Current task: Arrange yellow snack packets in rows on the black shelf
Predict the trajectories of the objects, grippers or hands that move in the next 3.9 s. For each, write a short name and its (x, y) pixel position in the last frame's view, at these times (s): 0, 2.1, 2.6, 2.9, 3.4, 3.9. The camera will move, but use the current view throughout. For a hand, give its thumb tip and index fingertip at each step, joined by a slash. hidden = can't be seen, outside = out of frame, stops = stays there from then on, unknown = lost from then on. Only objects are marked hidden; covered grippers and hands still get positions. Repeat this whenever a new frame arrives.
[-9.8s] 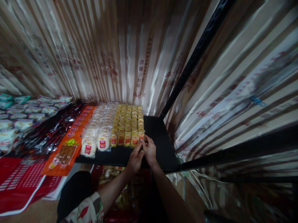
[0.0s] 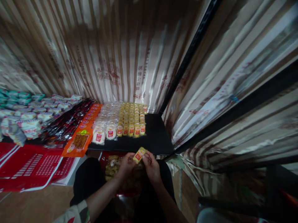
yellow snack packet: (139, 155) (146, 111) stops
right hand: (143, 156)/(144, 150) (148, 115)/(148, 115) (150, 117)/(149, 116) unknown

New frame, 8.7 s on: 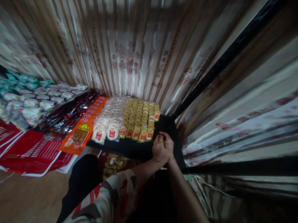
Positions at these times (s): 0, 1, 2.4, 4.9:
yellow snack packet: hidden hidden (146, 169) (158, 118)
right hand: (159, 141)/(156, 134) (140, 193)/(136, 188) (152, 169)/(152, 166) (159, 124)/(160, 117)

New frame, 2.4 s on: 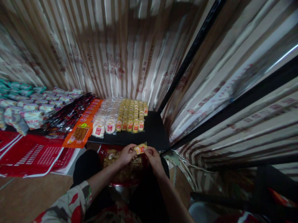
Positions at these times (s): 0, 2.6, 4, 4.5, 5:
yellow snack packet: (141, 149) (147, 113) stops
left hand: (136, 153)/(138, 148) (163, 118)/(161, 115) unknown
right hand: (145, 149)/(145, 148) (148, 117)/(149, 112) (128, 166)/(123, 164) (127, 167)/(122, 165) (130, 162)/(127, 158)

